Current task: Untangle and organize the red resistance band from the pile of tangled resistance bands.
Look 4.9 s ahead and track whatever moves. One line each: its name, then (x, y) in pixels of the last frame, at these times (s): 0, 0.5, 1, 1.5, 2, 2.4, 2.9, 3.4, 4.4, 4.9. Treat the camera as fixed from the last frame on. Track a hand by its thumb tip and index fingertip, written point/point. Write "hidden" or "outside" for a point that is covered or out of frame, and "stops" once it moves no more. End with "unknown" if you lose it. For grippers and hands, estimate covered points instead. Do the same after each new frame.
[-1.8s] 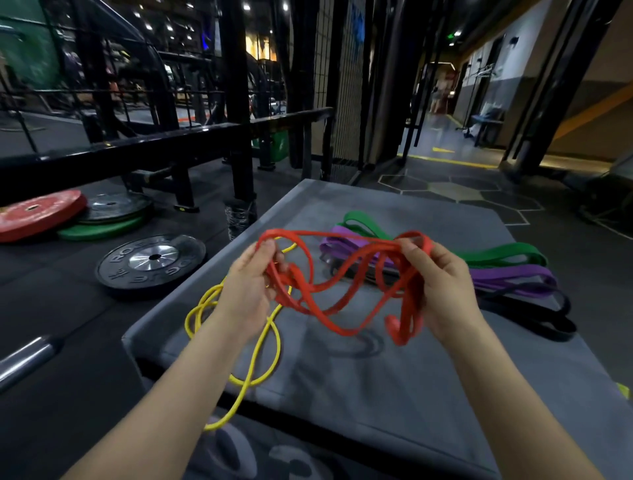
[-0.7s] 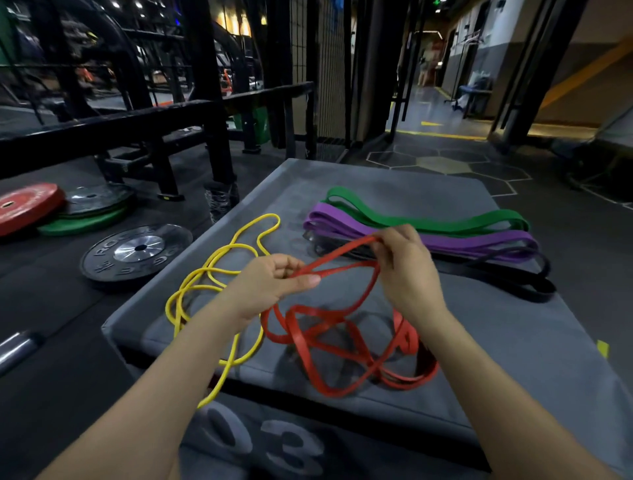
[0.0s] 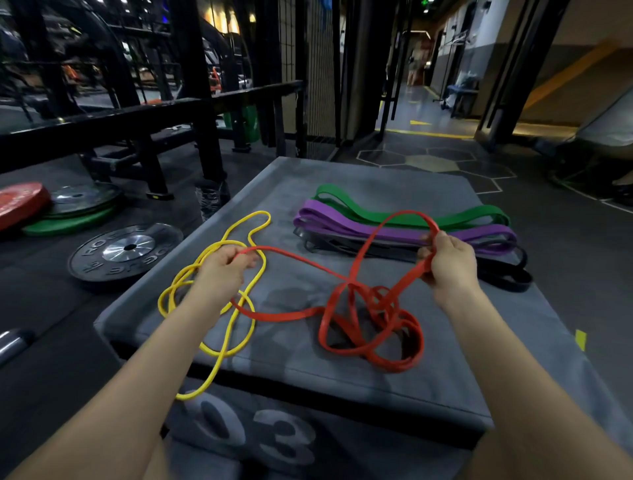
red resistance band: (361, 302) (368, 324) (378, 320) (365, 315) (376, 317) (358, 305) (321, 318) (314, 350) (327, 340) (376, 246)
left hand: (253, 255)/(259, 257) (325, 301)/(320, 297) (368, 332)/(358, 322) (295, 279)/(302, 262) (351, 321)/(340, 315) (306, 243)/(298, 238) (269, 81)/(253, 63) (285, 173)/(263, 160) (347, 272)/(326, 261) (363, 21)/outside
right hand: (441, 232)/(421, 239) (430, 230)/(409, 239) (439, 237)/(417, 246) (441, 258)/(425, 275) (438, 259)/(422, 277) (417, 244)/(405, 259) (364, 233)/(387, 250) (402, 284)/(395, 274) (386, 237)/(398, 249) outside/(388, 3)

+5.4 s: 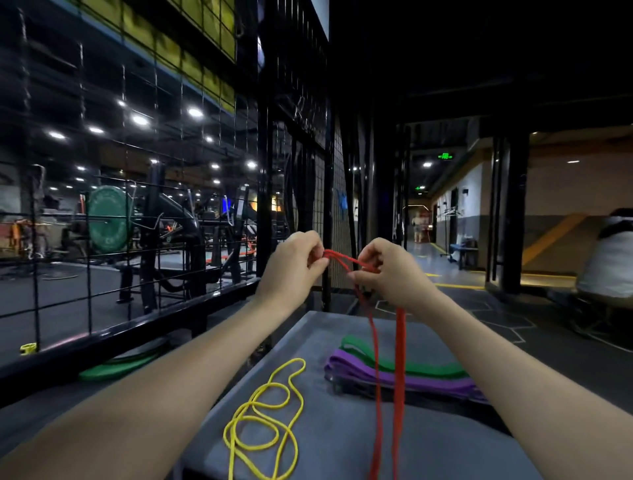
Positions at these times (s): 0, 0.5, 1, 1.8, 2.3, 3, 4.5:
red resistance band: (388, 346) (345, 333) (371, 332) (366, 337) (405, 343) (420, 346) (412, 342)
left hand: (326, 259)/(320, 260) (345, 226)/(352, 219) (330, 223)/(333, 220) (320, 213)/(327, 210) (273, 220)/(277, 216) (260, 314)/(262, 301) (302, 291)/(300, 306)
right hand: (344, 274)/(360, 263) (335, 280)/(339, 285) (355, 257)/(345, 274) (335, 261)/(335, 278) (366, 297)/(381, 312) (388, 306)/(384, 313) (428, 340)/(419, 346)

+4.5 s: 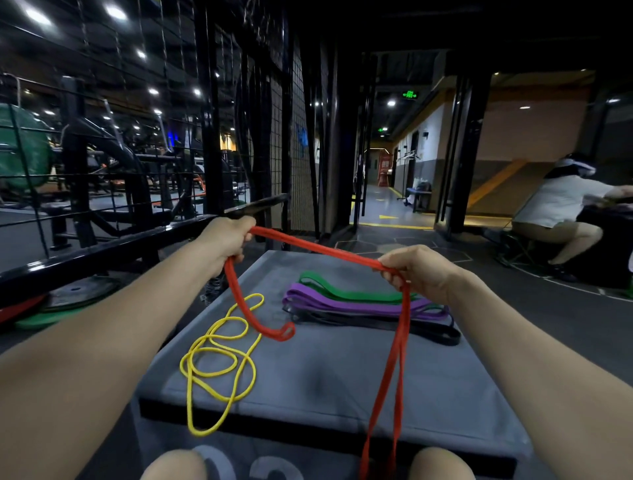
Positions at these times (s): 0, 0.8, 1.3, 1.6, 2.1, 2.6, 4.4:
red resistance band: (366, 267) (361, 305) (339, 246) (329, 228) (332, 224) (353, 292) (285, 314)
left hand: (253, 220)/(251, 235) (360, 218)/(341, 255) (292, 185)/(284, 210) (278, 185)/(274, 211) (291, 215)/(293, 256) (325, 196)/(314, 213) (232, 232)/(235, 245)
right hand: (382, 265)/(372, 271) (351, 246)/(351, 248) (363, 254)/(369, 260) (357, 225)/(362, 228) (367, 203)/(377, 222) (345, 226)/(352, 241) (448, 365)/(447, 370)

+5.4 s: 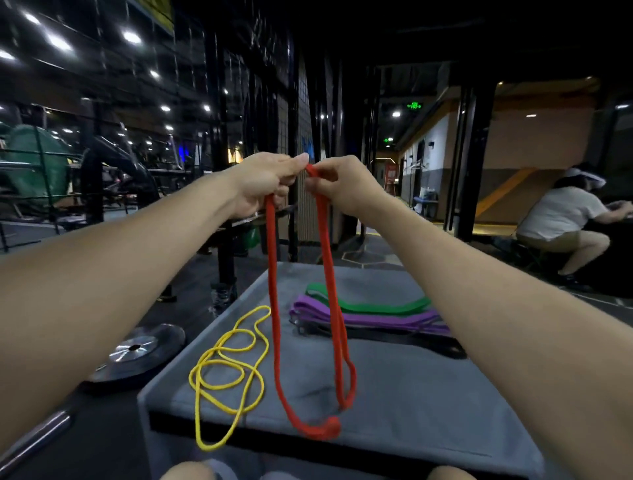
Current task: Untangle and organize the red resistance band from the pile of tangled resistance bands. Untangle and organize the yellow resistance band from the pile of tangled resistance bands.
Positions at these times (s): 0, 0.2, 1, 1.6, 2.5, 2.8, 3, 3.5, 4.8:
red resistance band: (316, 287) (301, 293) (313, 292) (312, 312) (336, 280) (366, 331) (370, 347) stops
left hand: (307, 156)/(302, 175) (299, 144)/(297, 162) (299, 164)/(309, 159) (346, 231)/(331, 197) (288, 283)/(291, 282) (328, 329)/(331, 326) (346, 346)/(348, 341) (348, 354)/(352, 344) (309, 343)/(314, 330)
right hand: (306, 180)/(307, 188) (308, 158)/(303, 170) (313, 155)/(309, 162) (336, 162)/(336, 180) (419, 281)/(415, 281) (447, 336)/(446, 333) (469, 360)/(465, 348) (479, 365)/(473, 362) (372, 352)/(366, 344)

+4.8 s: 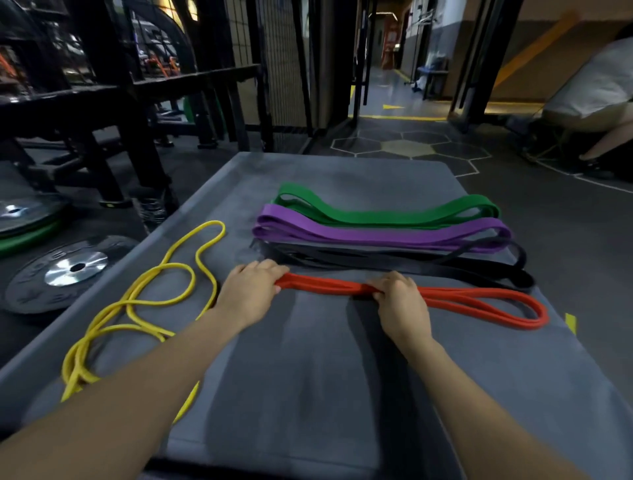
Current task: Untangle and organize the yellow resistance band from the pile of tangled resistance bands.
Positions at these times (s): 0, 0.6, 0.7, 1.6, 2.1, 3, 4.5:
red resistance band: (381, 291) (370, 273) stops
yellow resistance band: (143, 312) (143, 312) (135, 343) (72, 359) (75, 354) (69, 393) outside
left hand: (281, 281)/(290, 259) (128, 341)/(126, 310) (100, 355)/(95, 322) outside outside outside outside
right hand: (382, 293)/(371, 278) (216, 328)/(220, 296) (183, 336)/(196, 304) (127, 311)/(112, 309) (218, 303)/(219, 301) (145, 322)/(127, 323) (11, 348)/outside

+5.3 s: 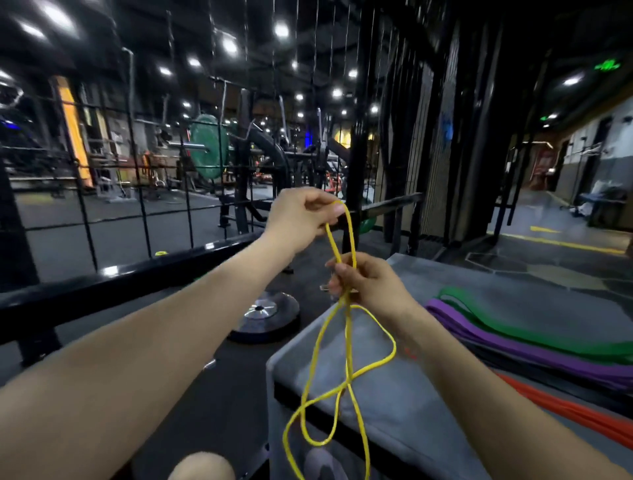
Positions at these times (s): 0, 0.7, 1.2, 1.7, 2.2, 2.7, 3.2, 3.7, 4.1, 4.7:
yellow resistance band: (344, 346) (378, 295) (340, 270) (370, 256) (396, 263) (398, 336) (345, 249) (365, 223) (412, 296) (402, 273)
left hand: (340, 207)/(341, 203) (277, 100)/(279, 94) (322, 51)/(322, 44) (252, 56)/(254, 49) (228, 169)/(227, 169) (376, 246)/(372, 268) (297, 170)/(308, 185) (327, 237)/(335, 258) (409, 182)/(419, 204) (394, 217)/(400, 229)
right hand: (335, 264)/(327, 270) (385, 232)/(375, 238) (323, 239)/(317, 251) (370, 260)/(363, 268) (418, 259)/(412, 273) (374, 243)/(384, 261) (383, 239)/(376, 255) (435, 165)/(430, 194) (422, 173)/(422, 204) (455, 189)/(445, 215)

